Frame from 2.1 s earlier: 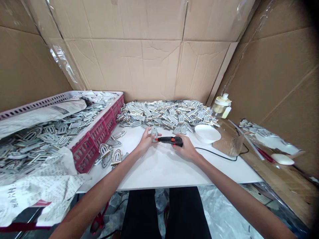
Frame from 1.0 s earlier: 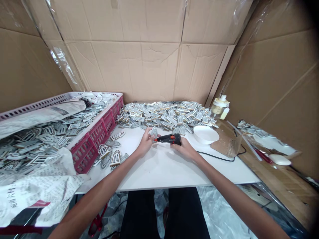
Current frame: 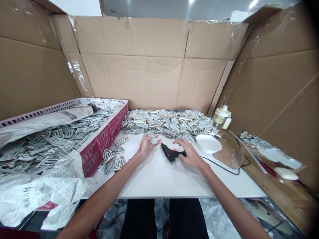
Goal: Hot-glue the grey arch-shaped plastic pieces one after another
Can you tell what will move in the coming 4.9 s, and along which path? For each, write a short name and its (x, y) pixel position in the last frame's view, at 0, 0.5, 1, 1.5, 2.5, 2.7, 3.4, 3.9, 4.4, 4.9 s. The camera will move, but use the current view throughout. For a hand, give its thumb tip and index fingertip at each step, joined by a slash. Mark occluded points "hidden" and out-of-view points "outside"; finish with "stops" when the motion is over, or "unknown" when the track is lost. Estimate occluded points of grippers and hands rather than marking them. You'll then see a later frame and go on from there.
grey arch-shaped plastic piece: (119, 163) (119, 163) (119, 163) (119, 163) (119, 163) (117, 161) (123, 156) (154, 139) (155, 141) (155, 144)
right hand: (180, 155)/(172, 145) (154, 144)/(154, 135) (156, 120)/(160, 113) (168, 119)/(168, 119) (146, 152)/(139, 149) (114, 173)/(111, 162) (125, 159)/(122, 155) (157, 136)/(158, 133) unknown

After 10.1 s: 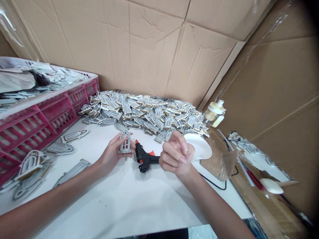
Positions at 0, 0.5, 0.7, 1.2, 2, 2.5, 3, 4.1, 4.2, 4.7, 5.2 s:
black and orange hot glue gun: (146, 158) (146, 158) (146, 158) (146, 158) (146, 158) (146, 158) (146, 158) (146, 158) (146, 158) (148, 159) (147, 151)
small translucent plastic sheet: hidden hidden hidden hidden hidden hidden (172, 131) (128, 143) hidden hidden hidden
right hand: (183, 151)/(185, 150) (185, 148)/(189, 151) (185, 148)/(189, 151) (184, 135)/(183, 134) (187, 147)/(186, 141) (194, 138)/(189, 136) (175, 127)/(173, 126) (128, 145)/(130, 133) (134, 141)/(139, 135) (152, 163)/(149, 147) (154, 156)/(147, 145)

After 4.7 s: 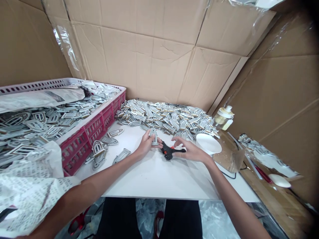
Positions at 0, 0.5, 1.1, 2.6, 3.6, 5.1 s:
black and orange hot glue gun: (170, 151) (169, 146) (172, 141) (170, 142) (174, 141) (171, 144)
grey arch-shaped plastic piece: (154, 137) (152, 137) (155, 139) (156, 140) (159, 141) (154, 135)
left hand: (158, 133)/(157, 131) (156, 132)/(155, 131) (159, 136)/(157, 135) (161, 136)/(159, 136) (162, 139)/(164, 138) (157, 134)/(156, 132)
right hand: (175, 153)/(171, 142) (175, 149)/(169, 141) (173, 147)/(175, 148) (172, 147)/(174, 149) (176, 146)/(174, 143) (173, 150)/(176, 151)

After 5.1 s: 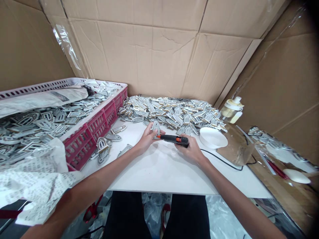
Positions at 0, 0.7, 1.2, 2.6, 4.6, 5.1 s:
grey arch-shaped plastic piece: (125, 151) (125, 151) (125, 151) (125, 151) (125, 151) (139, 138)
left hand: (159, 129)/(158, 127) (161, 129)/(159, 127) (161, 129)/(159, 127) (145, 119)/(156, 120) unknown
right hand: (177, 145)/(180, 146) (176, 145)/(178, 144) (176, 144)/(178, 145) (162, 134)/(163, 127) (123, 148)/(118, 141) unknown

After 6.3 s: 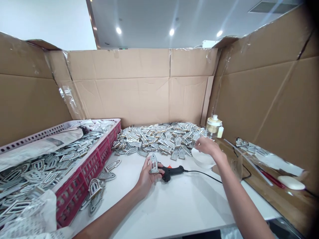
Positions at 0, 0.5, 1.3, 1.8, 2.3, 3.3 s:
small translucent plastic sheet: hidden hidden (192, 145) (162, 159) (157, 165) hidden

